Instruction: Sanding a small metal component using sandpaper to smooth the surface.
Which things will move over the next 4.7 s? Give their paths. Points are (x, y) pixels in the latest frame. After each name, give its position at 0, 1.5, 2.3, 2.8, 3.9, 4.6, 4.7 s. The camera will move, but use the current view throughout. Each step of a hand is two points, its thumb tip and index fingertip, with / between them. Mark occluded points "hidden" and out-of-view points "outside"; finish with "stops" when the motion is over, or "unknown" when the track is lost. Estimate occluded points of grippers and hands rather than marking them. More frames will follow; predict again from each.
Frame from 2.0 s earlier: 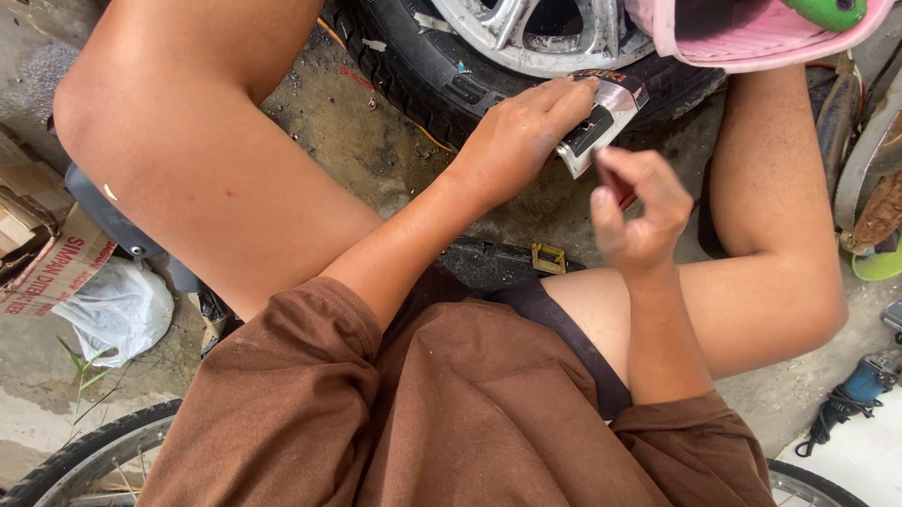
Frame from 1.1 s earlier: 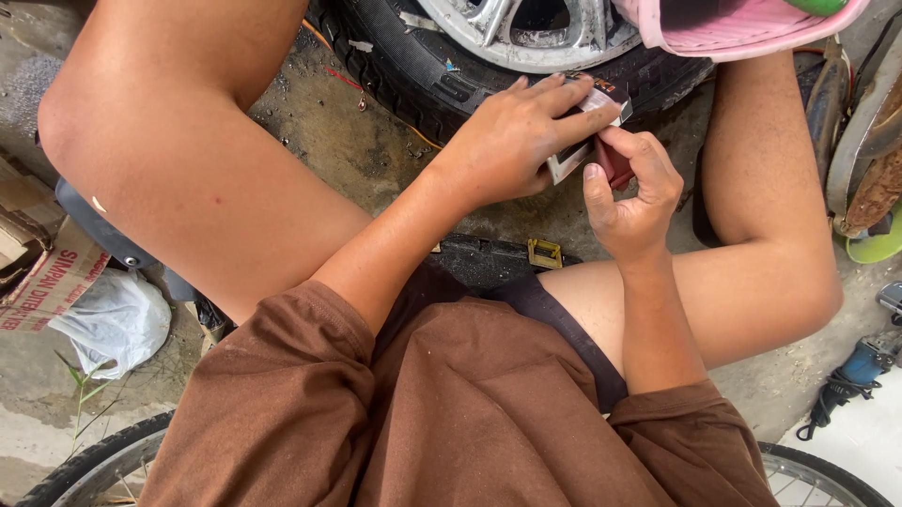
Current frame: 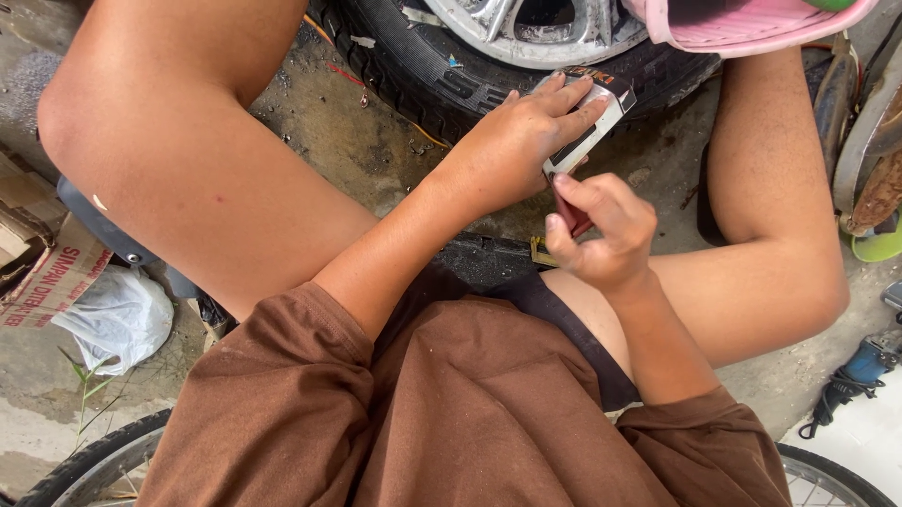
folded reddish-brown sandpaper: (572, 211) (642, 185) (595, 200) (583, 217) (621, 187) (612, 193) (618, 179)
left hand: (549, 161)/(602, 97) (556, 174)/(594, 103) (563, 171)/(596, 107) (541, 167)/(595, 108) (562, 177)/(599, 109) (554, 173)/(596, 111) (562, 176)/(596, 109)
right hand: (551, 214)/(560, 181) (624, 190)/(627, 157) (579, 189)/(576, 164) (564, 207)/(562, 179) (604, 180)/(605, 151) (584, 194)/(585, 165) (598, 178)/(604, 148)

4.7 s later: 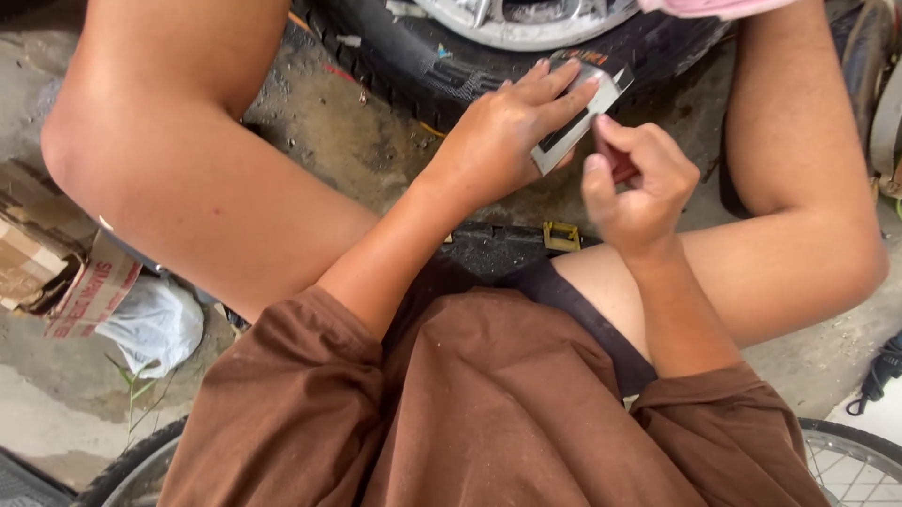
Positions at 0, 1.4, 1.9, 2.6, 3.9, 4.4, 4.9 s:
folded reddish-brown sandpaper: (616, 158) (612, 158) (587, 181) (595, 160) (562, 207) (561, 201) (616, 187)
left hand: (560, 157)/(590, 82) (565, 152)/(593, 77) (558, 138)/(587, 68) (539, 148)/(589, 67) (562, 127)/(592, 80) (553, 127)/(587, 78) (540, 134)/(592, 68)
right hand: (595, 157)/(599, 125) (590, 152)/(592, 124) (582, 185)/(577, 153) (554, 182)/(584, 124) (540, 231)/(550, 179) (530, 223)/(559, 171) (597, 214)/(616, 158)

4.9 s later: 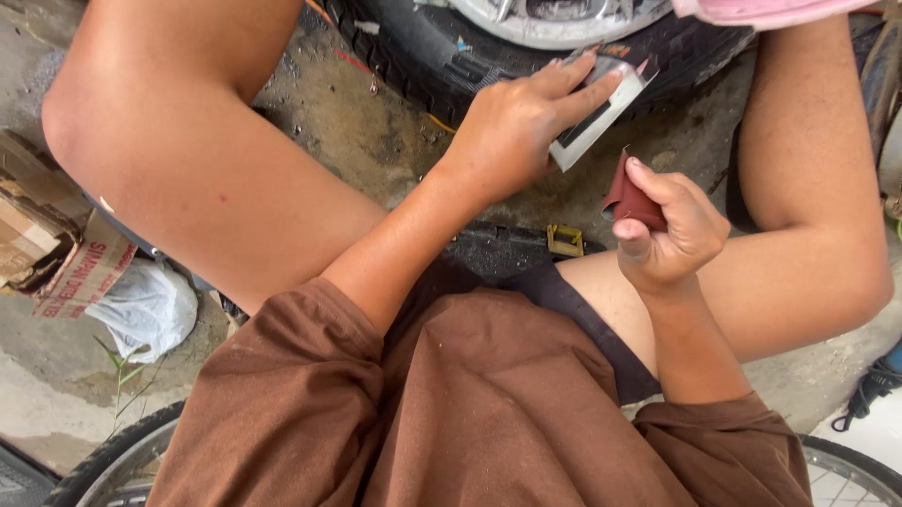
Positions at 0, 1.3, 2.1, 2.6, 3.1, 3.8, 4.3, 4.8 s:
folded reddish-brown sandpaper: (633, 197) (566, 204) (601, 174) (593, 184) (572, 199) (575, 205) (604, 175) (581, 195)
left hand: (554, 137)/(613, 71) (562, 136)/(607, 87) (567, 142)/(605, 90) (565, 134)/(607, 84) stops
right hand: (612, 225)/(634, 166) (535, 222)/(574, 171) (581, 187)/(607, 147) (569, 196)/(604, 154) (537, 219)/(579, 169) (542, 225)/(581, 175) (582, 191)/(612, 149) (553, 215)/(588, 164)

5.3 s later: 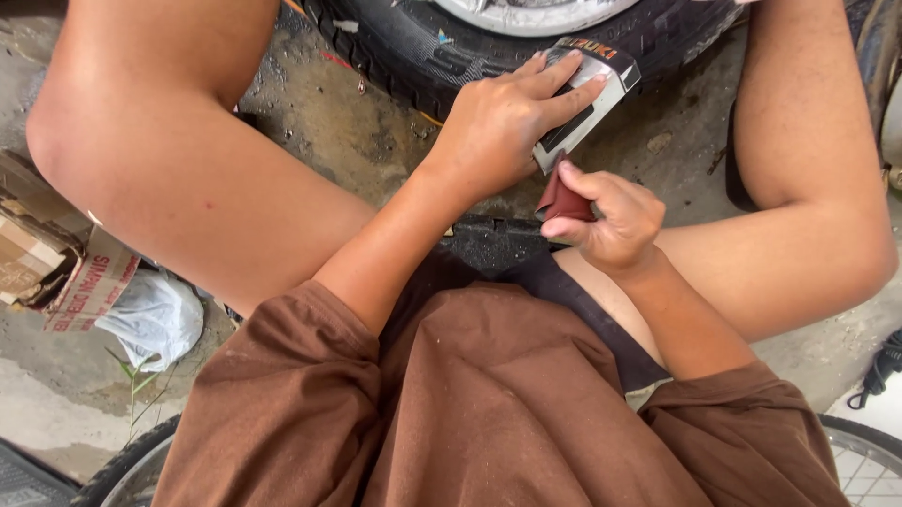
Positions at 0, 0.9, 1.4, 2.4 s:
folded reddish-brown sandpaper: (564, 199) (563, 202) (591, 183) (619, 129)
right hand: (534, 224)/(565, 174) (532, 230)/(561, 176) (572, 209)/(593, 158) (591, 132)/(627, 102)

